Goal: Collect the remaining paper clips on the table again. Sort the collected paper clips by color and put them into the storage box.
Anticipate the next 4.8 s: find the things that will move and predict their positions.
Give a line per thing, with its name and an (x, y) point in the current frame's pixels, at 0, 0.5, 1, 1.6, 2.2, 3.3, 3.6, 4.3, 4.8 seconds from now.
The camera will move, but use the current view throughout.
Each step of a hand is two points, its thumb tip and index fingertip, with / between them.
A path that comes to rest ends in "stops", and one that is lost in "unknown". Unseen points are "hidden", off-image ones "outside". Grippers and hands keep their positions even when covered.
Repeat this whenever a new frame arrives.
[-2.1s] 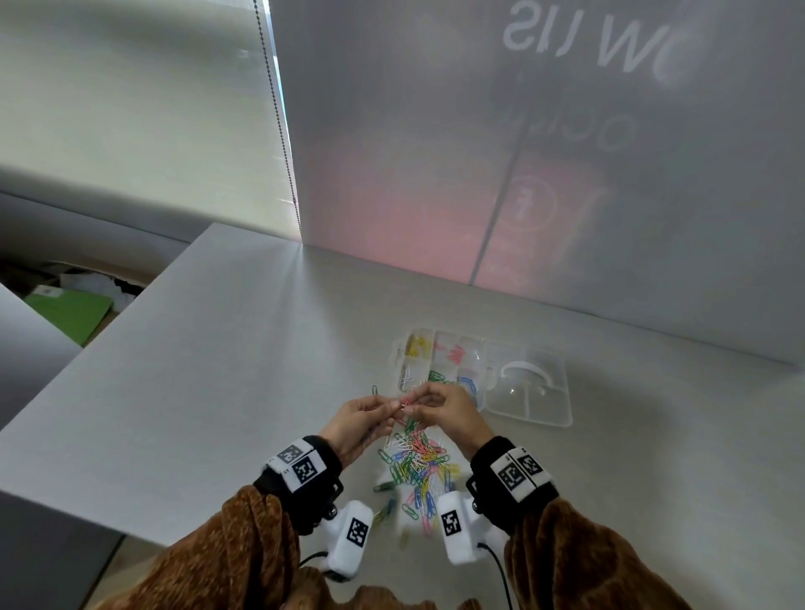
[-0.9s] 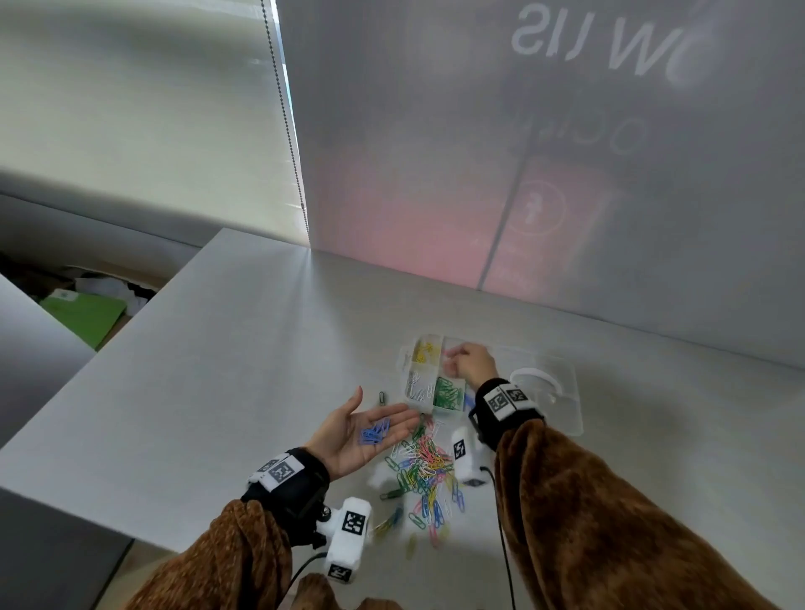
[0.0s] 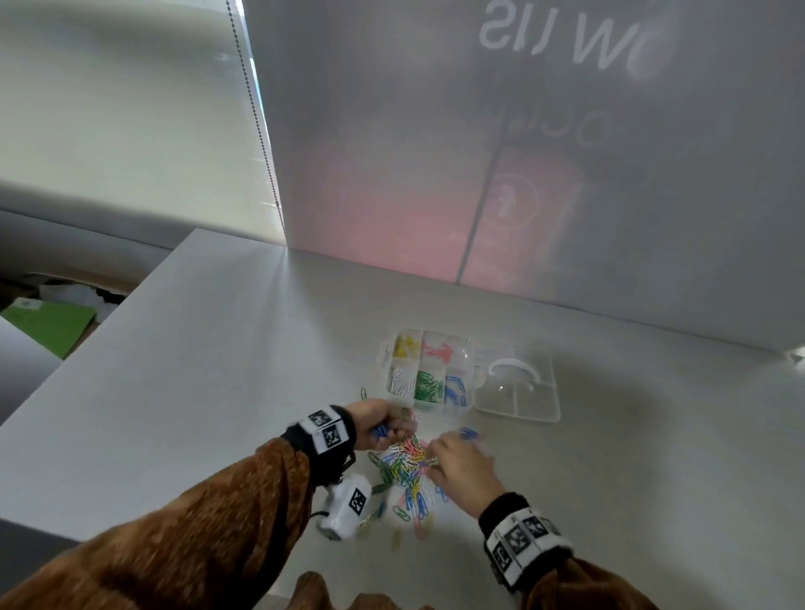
bunch of blue paper clips: (381, 431) (458, 371) (459, 389) hidden hidden hidden hidden hidden hidden
left hand: (393, 424)/(403, 430) (468, 348)/(473, 367) (444, 332)/(456, 356) (417, 391)/(433, 404) (438, 392)/(457, 399) (430, 388)/(454, 406) (424, 383)/(453, 404) (419, 380)/(458, 412) (419, 386)/(455, 414)
right hand: (424, 464)/(426, 449) (398, 503)/(391, 447) (406, 472)/(393, 456) (409, 417)/(408, 404) (449, 394)/(437, 387) (442, 393)/(431, 381) (436, 402)/(431, 400) (445, 377)/(434, 371) (433, 383)/(442, 381)

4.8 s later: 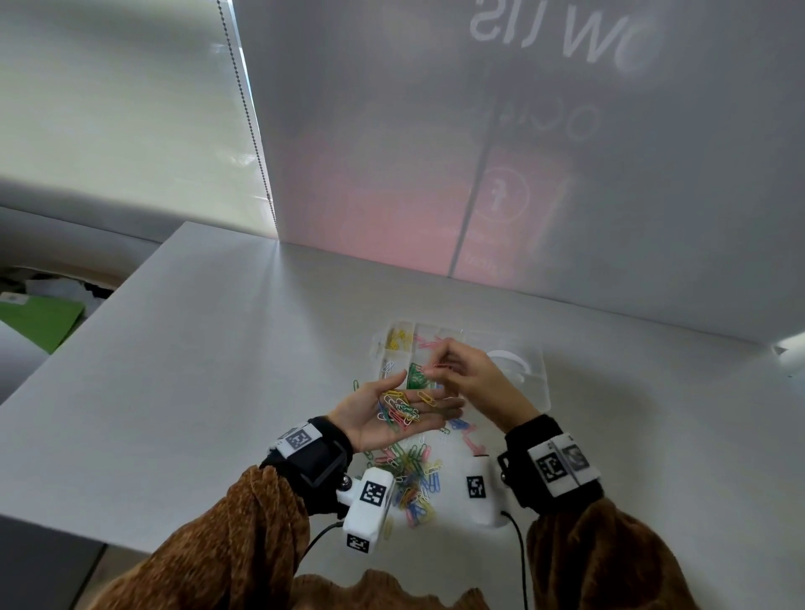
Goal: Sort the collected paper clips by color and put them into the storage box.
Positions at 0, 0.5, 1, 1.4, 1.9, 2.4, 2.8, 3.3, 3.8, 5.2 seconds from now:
handful of mixed-color paper clips: (399, 407) (390, 404) (388, 409) (402, 408) (397, 410) (391, 412) (394, 411) (363, 414) (376, 407) (391, 414)
bunch of pink paper clips: hidden hidden hidden (432, 381) (433, 375) (433, 370) (434, 366) (448, 348) hidden (437, 345)
left hand: (410, 376)/(446, 403) (407, 372)/(430, 391) (406, 367)/(437, 392) (405, 366)/(437, 394) (405, 418)/(439, 397) (396, 426)/(413, 401) (399, 365)/(439, 400) (360, 375)/(401, 399) (367, 370)/(411, 397) (380, 354)/(434, 390)
right hand: (424, 373)/(433, 370) (395, 420)/(396, 403) (401, 406)/(406, 400) (433, 371)/(427, 373) (419, 402)/(415, 400) (414, 413)/(410, 408) (432, 353)/(431, 356) (465, 329)/(454, 343) (441, 346)/(428, 342) (415, 383)/(420, 378)

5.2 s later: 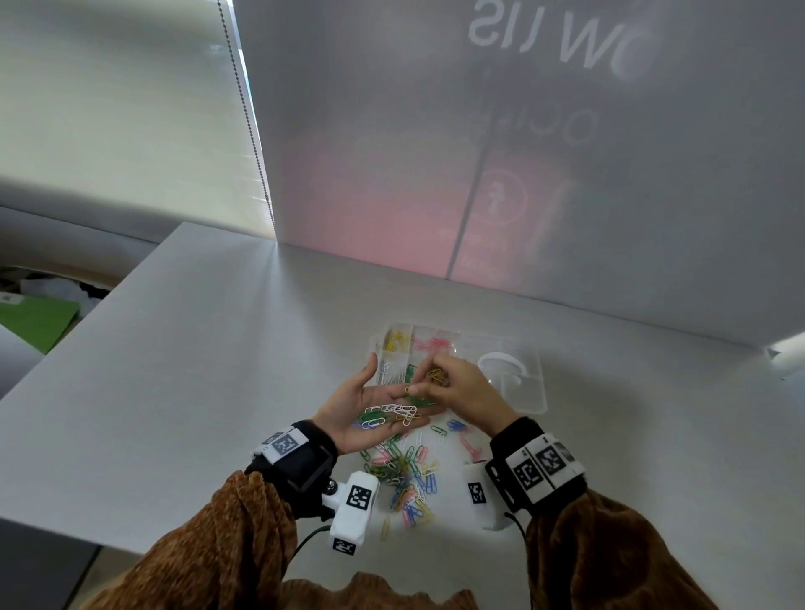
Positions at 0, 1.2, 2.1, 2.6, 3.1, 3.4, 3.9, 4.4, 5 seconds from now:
handful of mixed-color paper clips: (389, 415) (385, 423) (380, 418) (379, 419) (350, 433) (302, 449) (317, 433) (324, 425) (376, 422)
left hand: (378, 355)/(431, 391) (401, 374)/(431, 402) (386, 366)/(421, 394) (395, 372)/(425, 395) (368, 393)/(396, 414) (320, 406)/(353, 420) (328, 387)/(364, 403) (328, 373)/(368, 394) (373, 365)/(419, 403)
right hand: (413, 385)/(417, 379) (421, 388)/(414, 379) (407, 413)/(413, 406) (415, 403)/(415, 404) (411, 337)/(403, 342) (401, 320)/(397, 321) (397, 322)/(395, 320) (411, 319)/(396, 320) (402, 388)/(400, 381)

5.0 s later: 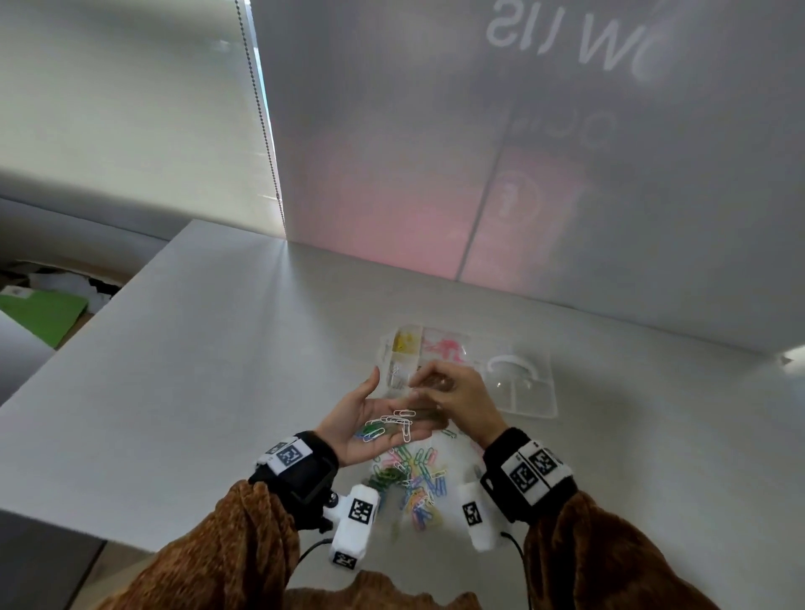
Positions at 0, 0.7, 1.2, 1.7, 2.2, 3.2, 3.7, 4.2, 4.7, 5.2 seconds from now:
handful of mixed-color paper clips: (389, 424) (391, 418) (406, 413) (386, 423) (400, 419) (386, 423) (371, 426) (388, 422) stops
left hand: (386, 367)/(431, 406) (389, 370)/(433, 401) (400, 429)/(438, 395) (398, 362)/(423, 404) (387, 359)/(445, 404) (364, 372)/(416, 403) (365, 362)/(419, 395) (374, 376)/(418, 405) (361, 362)/(429, 399) (369, 376)/(417, 404)
right hand: (415, 391)/(413, 383) (444, 384)/(444, 387) (444, 391)/(420, 381) (402, 426)/(410, 412) (417, 397)/(419, 400) (442, 348)/(433, 350) (384, 425)/(393, 417) (434, 370)/(439, 374) (370, 432)/(374, 425) (427, 378)/(430, 372)

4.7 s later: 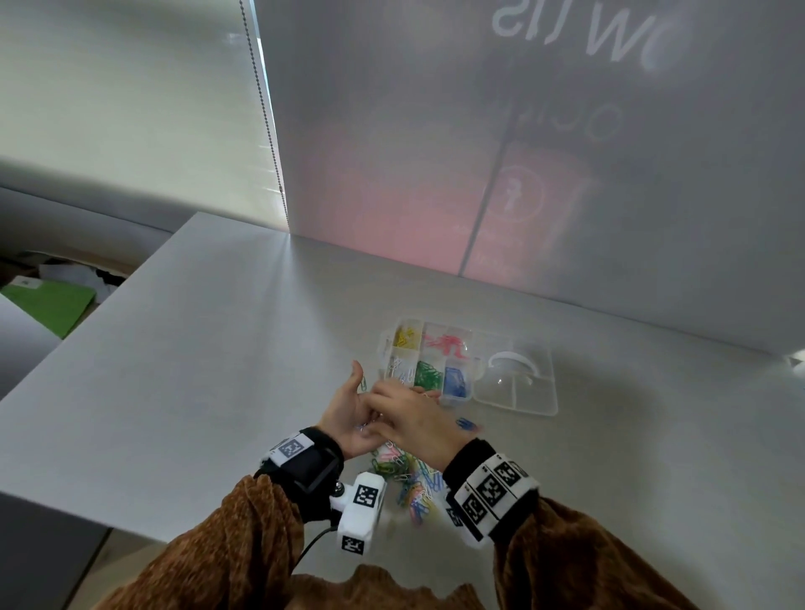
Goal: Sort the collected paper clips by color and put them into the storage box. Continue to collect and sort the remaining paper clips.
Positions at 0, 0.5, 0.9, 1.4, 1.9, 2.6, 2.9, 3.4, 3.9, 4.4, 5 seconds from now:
handful of mixed-color paper clips: (385, 415) (385, 415) (376, 412) (351, 417) (347, 414) (371, 415) hidden hidden hidden hidden hidden
pile of colorful paper clips: (410, 475) (410, 475) (410, 475) (410, 475) (410, 475) (410, 475) (410, 475) (410, 475) (410, 475) (410, 475) (415, 450)
left hand: (360, 356)/(427, 394) (368, 369)/(415, 399) (367, 374)/(403, 397) (346, 383)/(380, 400) (340, 376)/(376, 397) (380, 387)/(404, 407) (389, 375)/(396, 377) (401, 353)/(409, 352) (342, 408)/(358, 374) (323, 473)/(348, 427) (399, 449)/(406, 422)
right hand: (367, 426)/(372, 419) (425, 373)/(429, 366) (440, 368)/(441, 360) (407, 355)/(412, 354) (408, 349)/(405, 355) (468, 388)/(459, 389) (489, 434)/(493, 431) (459, 440)/(460, 408) (422, 426)/(395, 395) (448, 493)/(435, 453) (418, 452)/(421, 437)

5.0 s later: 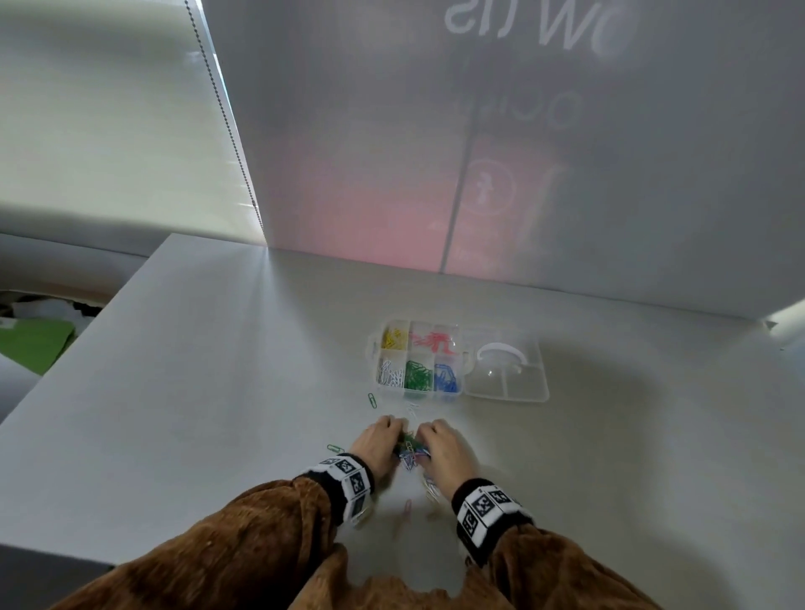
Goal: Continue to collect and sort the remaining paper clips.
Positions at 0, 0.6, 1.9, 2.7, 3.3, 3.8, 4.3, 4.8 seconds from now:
small bunch of white paper clips: hidden hidden hidden (432, 390) (425, 404) (437, 404) (443, 406) (439, 411)
left hand: (396, 451)/(400, 423) (396, 406)/(418, 410) (411, 378)/(439, 397) (390, 368)/(441, 405) (395, 372)/(443, 405) (417, 433)/(442, 419) (413, 437)/(436, 412) (412, 417)/(430, 418)
right hand: (415, 452)/(417, 437) (412, 410)/(405, 405) (413, 416)/(402, 404) (425, 374)/(429, 375) (404, 415)/(409, 412) (416, 415)/(424, 413) (442, 399)/(431, 389) (416, 428)/(422, 416)

